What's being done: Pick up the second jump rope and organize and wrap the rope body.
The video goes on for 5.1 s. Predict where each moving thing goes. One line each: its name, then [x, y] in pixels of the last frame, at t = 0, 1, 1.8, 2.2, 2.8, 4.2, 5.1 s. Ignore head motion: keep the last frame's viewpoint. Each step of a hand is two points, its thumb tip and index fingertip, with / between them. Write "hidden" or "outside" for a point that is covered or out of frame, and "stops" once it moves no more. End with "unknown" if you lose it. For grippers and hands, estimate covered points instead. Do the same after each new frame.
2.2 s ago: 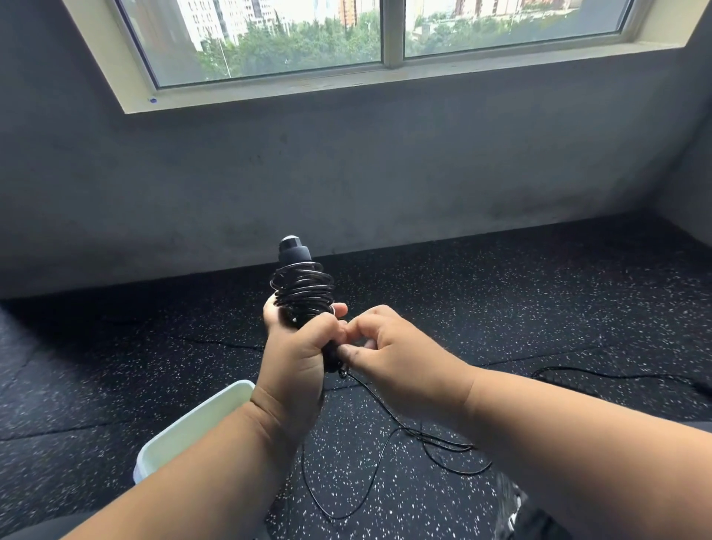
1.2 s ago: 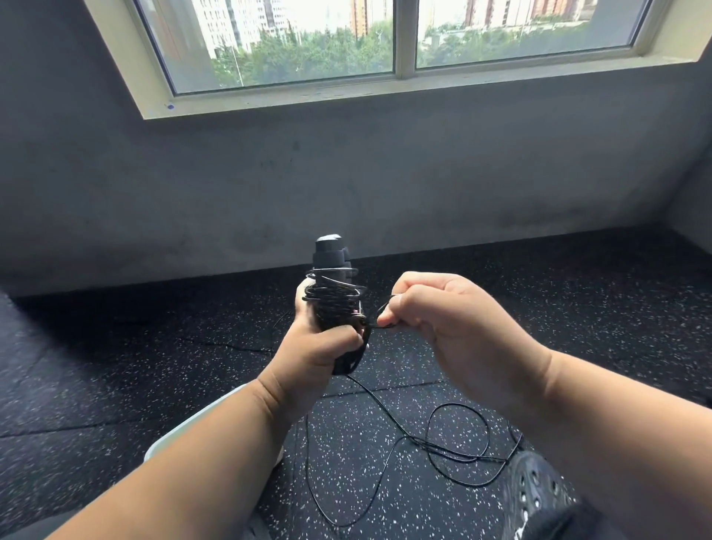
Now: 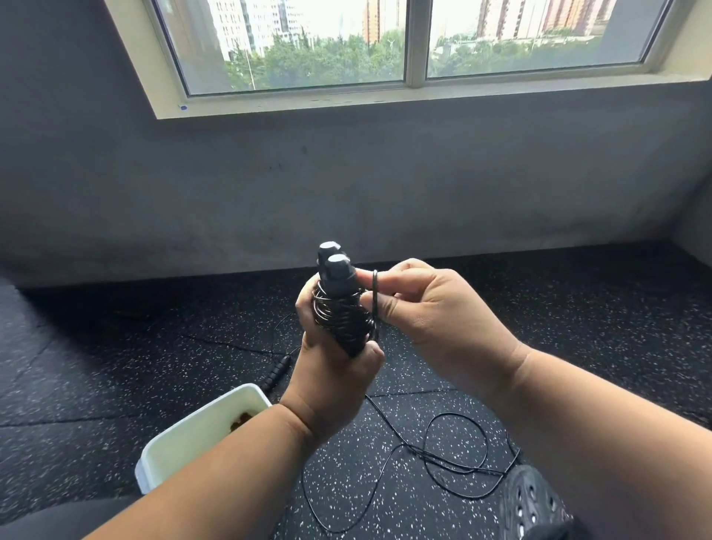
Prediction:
black jump rope: [344, 306] [343, 306] [359, 309] [368, 320] [350, 349] [357, 348] [361, 348]
left hand: [369, 346]/[327, 279] [378, 323]/[339, 289] [360, 304]/[335, 282] [355, 324]/[351, 315] [355, 309]/[338, 315] [338, 312]/[336, 303] [347, 306]/[339, 301]
right hand: [360, 297]/[350, 272] [364, 317]/[367, 295] [364, 319]/[369, 293] [363, 337]/[384, 290] [351, 377]/[353, 308] [381, 314]/[372, 307] [380, 313]/[371, 300]

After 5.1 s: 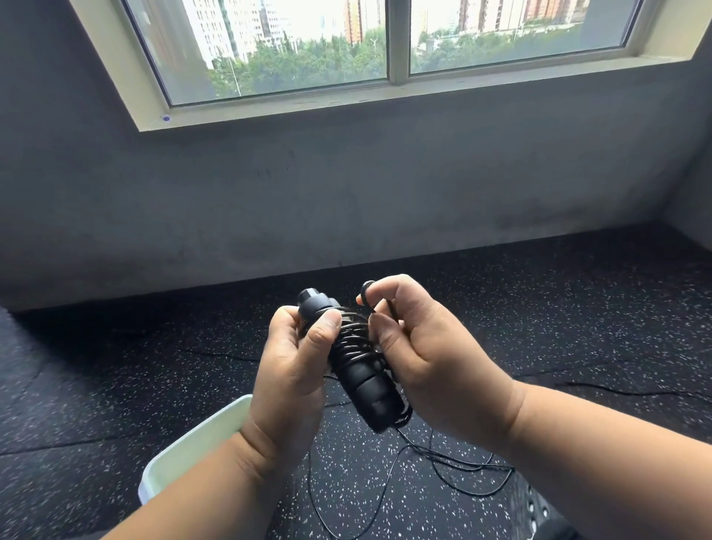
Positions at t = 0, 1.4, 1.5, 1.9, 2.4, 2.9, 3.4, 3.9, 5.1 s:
black jump rope: [355, 356] [352, 369] [351, 375] [358, 386] [365, 378] [353, 398] [359, 403] [364, 393] [363, 401]
left hand: [337, 314]/[330, 309] [333, 326]/[335, 352] [340, 329]/[342, 351] [353, 332]/[352, 370] [337, 321]/[349, 341] [346, 372]/[341, 388] [357, 358]/[358, 370] [346, 347]/[347, 357] [357, 372]/[354, 367]
right hand: [373, 319]/[363, 307] [355, 339]/[350, 339] [355, 343]/[348, 346] [364, 354]/[365, 364] [353, 350]/[351, 357] [350, 367]/[341, 368] [355, 373]/[349, 377] [348, 369]/[350, 342] [353, 371]/[366, 365]

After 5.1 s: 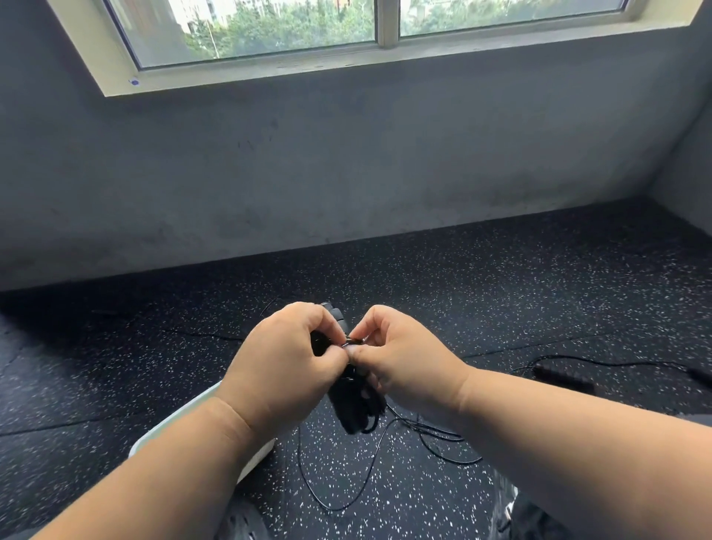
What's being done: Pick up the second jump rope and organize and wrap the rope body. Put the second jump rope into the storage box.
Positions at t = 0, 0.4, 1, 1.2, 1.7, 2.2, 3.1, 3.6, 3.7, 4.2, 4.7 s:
black jump rope: [349, 380] [347, 382] [354, 375] [365, 382] [358, 404] [351, 394] [337, 375] [333, 376] [326, 375] [318, 362] [215, 391]
left hand: [342, 351]/[340, 346] [331, 349]/[338, 354] [326, 340]/[332, 345] [328, 347]/[339, 346] [347, 362]/[348, 348] [351, 339]/[345, 334] [326, 345]/[320, 325] [312, 366]/[324, 335] [306, 357]/[312, 328] [307, 346]/[322, 358] [221, 370]/[229, 380]
right hand: [339, 350]/[352, 343] [342, 354]/[353, 355] [334, 341]/[352, 344] [342, 351]/[334, 340] [355, 389]/[332, 373] [330, 363]/[328, 357] [323, 397]/[322, 333] [324, 409]/[326, 329] [321, 403]/[322, 341] [305, 385]/[317, 336] [320, 372]/[322, 363]

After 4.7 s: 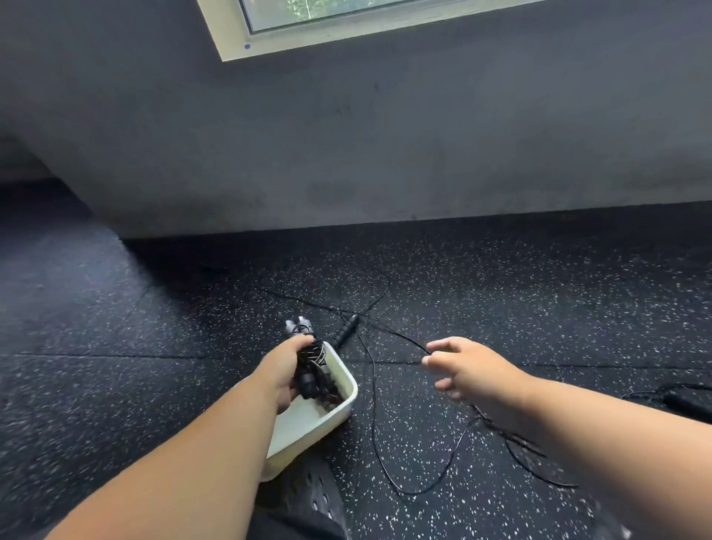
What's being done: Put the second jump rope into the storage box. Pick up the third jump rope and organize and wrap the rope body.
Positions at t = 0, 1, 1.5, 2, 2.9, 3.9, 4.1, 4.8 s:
black jump rope: [310, 360] [309, 400] [304, 407] [313, 397] stops
black jump rope: [467, 428] [467, 428] [467, 428] [467, 428] [514, 407] [510, 217] [652, 353] [440, 296]
left hand: [317, 340]/[324, 351] [298, 408]/[304, 404] [299, 400]/[294, 411] [371, 376]/[369, 377] [508, 406]/[510, 417] [493, 315]/[498, 309] [586, 407]/[593, 372] [391, 204]/[413, 235]
right hand: [422, 363]/[423, 352] [436, 375]/[437, 373] [455, 381]/[453, 379] [485, 393]/[484, 393] [528, 402]/[522, 364] [561, 208]/[557, 266] [589, 154]/[631, 189] [450, 380]/[455, 391]

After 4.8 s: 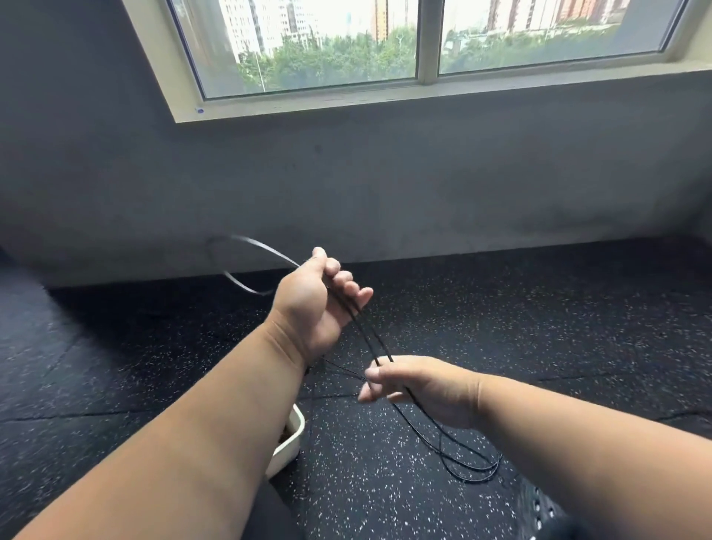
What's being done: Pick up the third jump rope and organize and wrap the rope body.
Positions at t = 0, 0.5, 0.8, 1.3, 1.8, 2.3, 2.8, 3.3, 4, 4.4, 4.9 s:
black jump rope: [358, 317] [413, 262] [410, 308] [389, 320] [399, 334] [422, 327] [416, 339] [402, 356] [425, 331] [420, 362] [412, 379]
left hand: [316, 247]/[330, 269] [304, 252]/[320, 277] [419, 363]/[437, 345] [364, 255]/[370, 284] [413, 324]/[427, 325] [405, 359]/[415, 374] [427, 333]/[432, 354] [379, 265]/[398, 282] [390, 420]/[392, 405] [368, 333]/[378, 344] [417, 343]/[418, 338]
right hand: [362, 379]/[368, 389] [414, 278]/[433, 300] [416, 240]/[422, 260] [395, 317]/[379, 324] [403, 283]/[394, 319] [457, 242]/[442, 268] [456, 233]/[415, 263] [384, 385]/[391, 392] [443, 252]/[430, 272] [434, 297]/[413, 309] [408, 314]/[385, 328]

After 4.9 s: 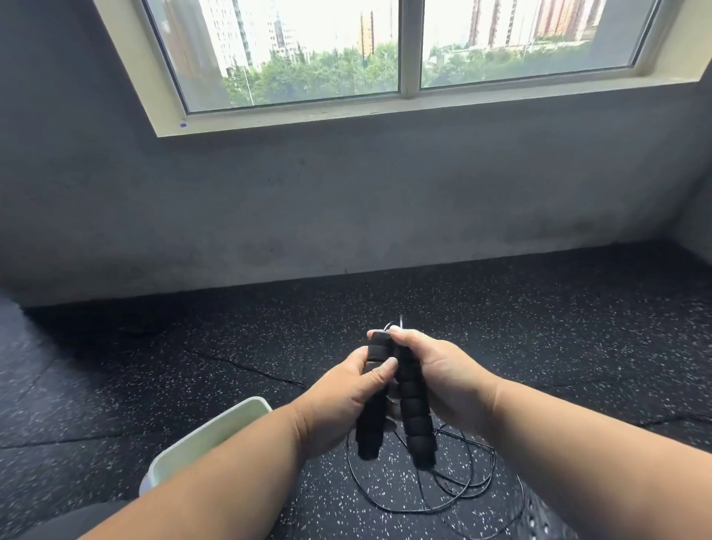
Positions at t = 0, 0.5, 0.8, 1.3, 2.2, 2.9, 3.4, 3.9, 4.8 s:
black jump rope: [396, 399] [394, 393] [379, 375] [381, 371] [384, 389] [347, 323] [396, 425] [334, 333] [400, 416]
left hand: [400, 360]/[403, 354] [410, 368]/[410, 352] [402, 347]/[390, 338] [401, 355]/[383, 343] [391, 418]/[374, 395] [378, 349]/[371, 328] [360, 431]/[368, 417] [336, 365]/[334, 350] [368, 444]/[386, 419]
right hand: [391, 330]/[369, 345] [411, 306]/[367, 340] [391, 327]/[350, 347] [372, 407]/[368, 400] [417, 394]/[410, 386] [334, 430]/[340, 438] [375, 381]/[403, 371] [360, 398]/[359, 411] [370, 354]/[383, 366]

